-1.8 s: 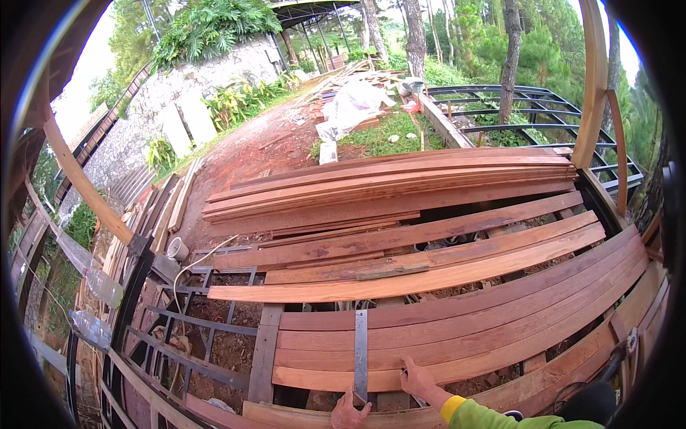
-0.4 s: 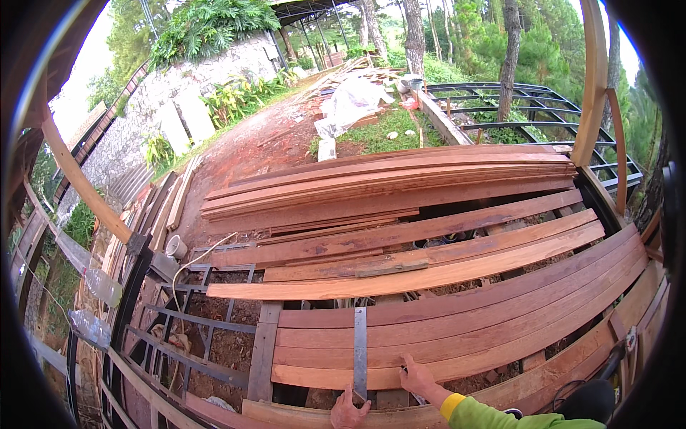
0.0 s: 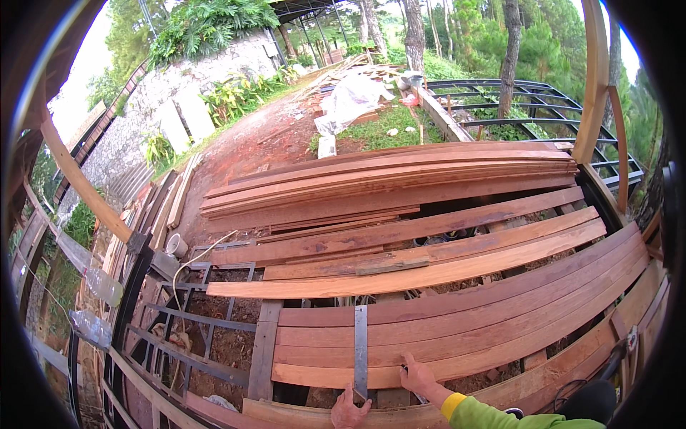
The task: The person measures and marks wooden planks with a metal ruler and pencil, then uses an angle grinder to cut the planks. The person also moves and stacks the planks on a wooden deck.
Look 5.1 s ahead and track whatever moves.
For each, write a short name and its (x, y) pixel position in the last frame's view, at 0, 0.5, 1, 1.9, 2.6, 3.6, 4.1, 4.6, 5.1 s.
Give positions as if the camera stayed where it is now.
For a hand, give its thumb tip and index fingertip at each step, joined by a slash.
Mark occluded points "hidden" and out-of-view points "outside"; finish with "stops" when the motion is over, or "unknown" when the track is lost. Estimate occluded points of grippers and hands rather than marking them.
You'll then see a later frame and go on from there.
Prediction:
dark marking pencil: (406, 368) (407, 367) (402, 366) (392, 354) (392, 354) (392, 355) (388, 327) (368, 303) (373, 306)
right hand: (400, 370)/(405, 354) (402, 370)/(406, 355) (398, 368)/(401, 359) (389, 355)/(386, 347) (389, 355)/(385, 347) (389, 356)/(385, 347) (384, 329)/(380, 322) (367, 305)/(359, 298) (371, 308)/(364, 302)

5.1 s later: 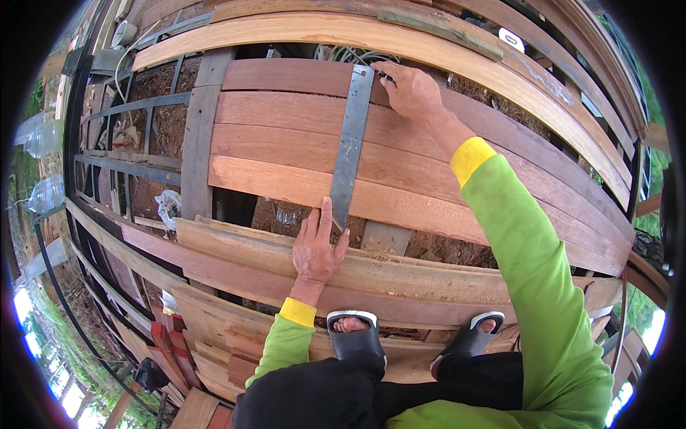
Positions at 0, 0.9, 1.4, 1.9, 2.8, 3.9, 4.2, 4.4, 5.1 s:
right hand: (384, 80)/(374, 66) (386, 84)/(376, 68) (393, 85)/(379, 62) (398, 90)/(372, 72) stops

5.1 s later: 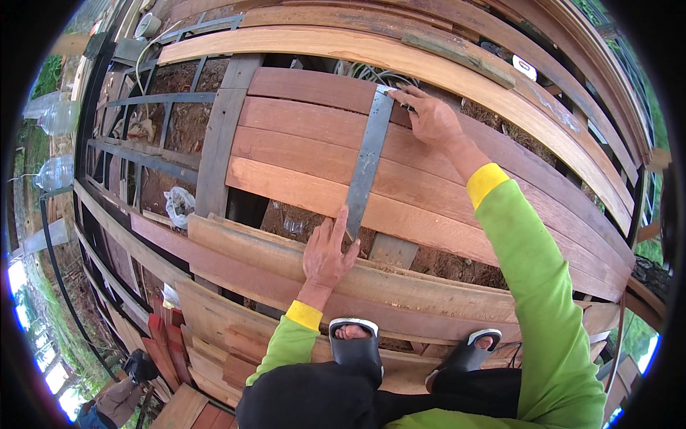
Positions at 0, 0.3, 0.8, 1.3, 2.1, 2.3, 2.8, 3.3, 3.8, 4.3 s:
dark marking pencil: (409, 108) (409, 107) (410, 109) (413, 110) (424, 96) (422, 94) (421, 94) (414, 112) (427, 109) (422, 95)
left hand: (355, 243)/(343, 206) (356, 244)/(344, 205) (336, 207)/(323, 186) (374, 156)/(379, 100) (370, 158)/(379, 102) unknown
right hand: (412, 112)/(389, 89) (413, 112)/(391, 91) (414, 115)/(392, 93) (416, 116)/(394, 95) (412, 89)/(408, 92) (410, 90)/(406, 92) (406, 91)/(404, 89) (398, 112)/(398, 111) (411, 106)/(407, 107) (409, 90)/(405, 89)

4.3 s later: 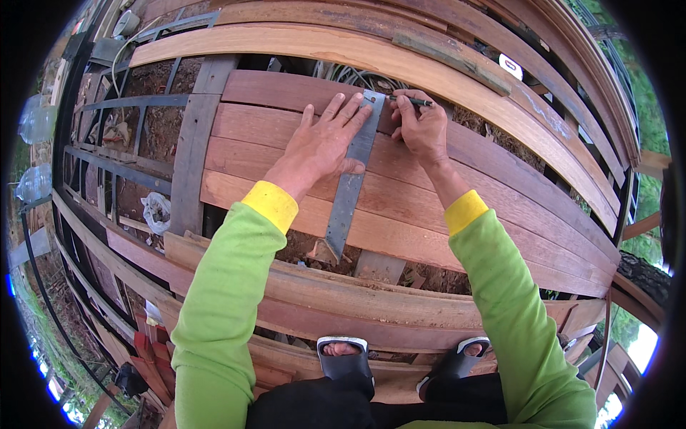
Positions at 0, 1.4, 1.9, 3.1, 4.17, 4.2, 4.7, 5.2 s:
metal try-square ruler: hidden (354, 175) (344, 166) (212, 278) (377, 262) (391, 271) (414, 335) (415, 323)
dark marking pencil: (412, 101) (467, 220) (522, 304) hidden (490, 331) (490, 332) (483, 321) (477, 313)
right hand: (398, 96)/(393, 94) (450, 217)/(451, 211) (515, 306)/(518, 303) (504, 310)/(494, 306) (494, 337)/(489, 329) (494, 337)/(489, 328) (468, 335)/(476, 315) (471, 320)/(479, 312)

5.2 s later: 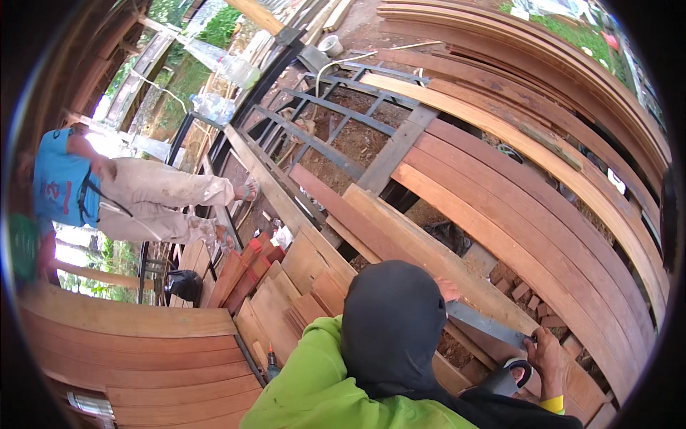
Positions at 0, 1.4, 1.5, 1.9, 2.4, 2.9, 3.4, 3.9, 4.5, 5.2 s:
metal try-square ruler: (485, 324) (492, 270) (473, 272) (491, 276) (511, 305) (526, 302) (514, 306) (510, 297) (516, 300) (514, 304)
dark marking pencil: (533, 339) hidden hidden hidden hidden hidden (543, 58) (489, 64) (365, 93) (278, 78)
yellow and black tape measure: hidden outside outside outside hidden (424, 23) (437, 64) (372, 80) (290, 122) (236, 108)
left hand: (443, 313)/(451, 300) (469, 231)/(477, 218) (450, 232)/(458, 229) (458, 245)/(470, 230) (487, 279)/(499, 262) (500, 281)/(509, 257) (484, 283)/(496, 262) (480, 271)/(501, 262) (487, 277)/(494, 257) (492, 284)/(501, 265)
right hand: (526, 344)/(535, 339) outside outside outside unknown

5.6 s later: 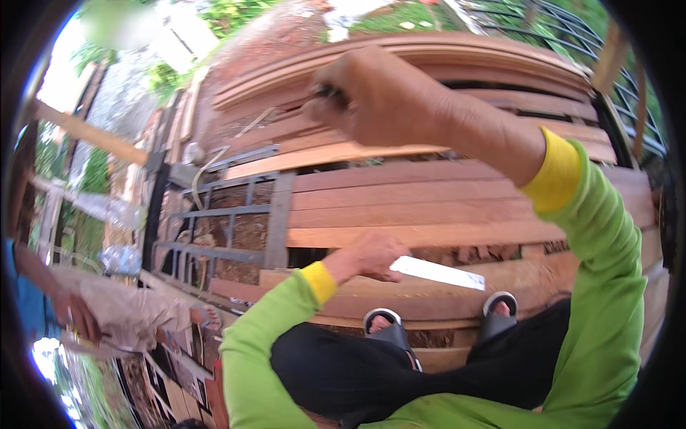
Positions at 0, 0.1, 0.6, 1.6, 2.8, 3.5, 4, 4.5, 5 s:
metal try-square ruler: (437, 273) (448, 277) (452, 271) (429, 279) (502, 261) (504, 253) stops
dark marking pencil: (330, 93) (460, 114) (487, 252) hidden (522, 282) stops
left hand: (399, 275)/(396, 258) (406, 276)/(401, 260) (407, 276)/(401, 260) (405, 283)/(418, 255) (412, 286)/(415, 269) (405, 287)/(410, 269) (402, 285)/(404, 269) stops
right hand: (315, 118)/(343, 113) (441, 122)/(452, 126) (481, 256)/(479, 254) (451, 289)/(452, 287) (515, 274)/(512, 285) (515, 271)/(511, 277) stops

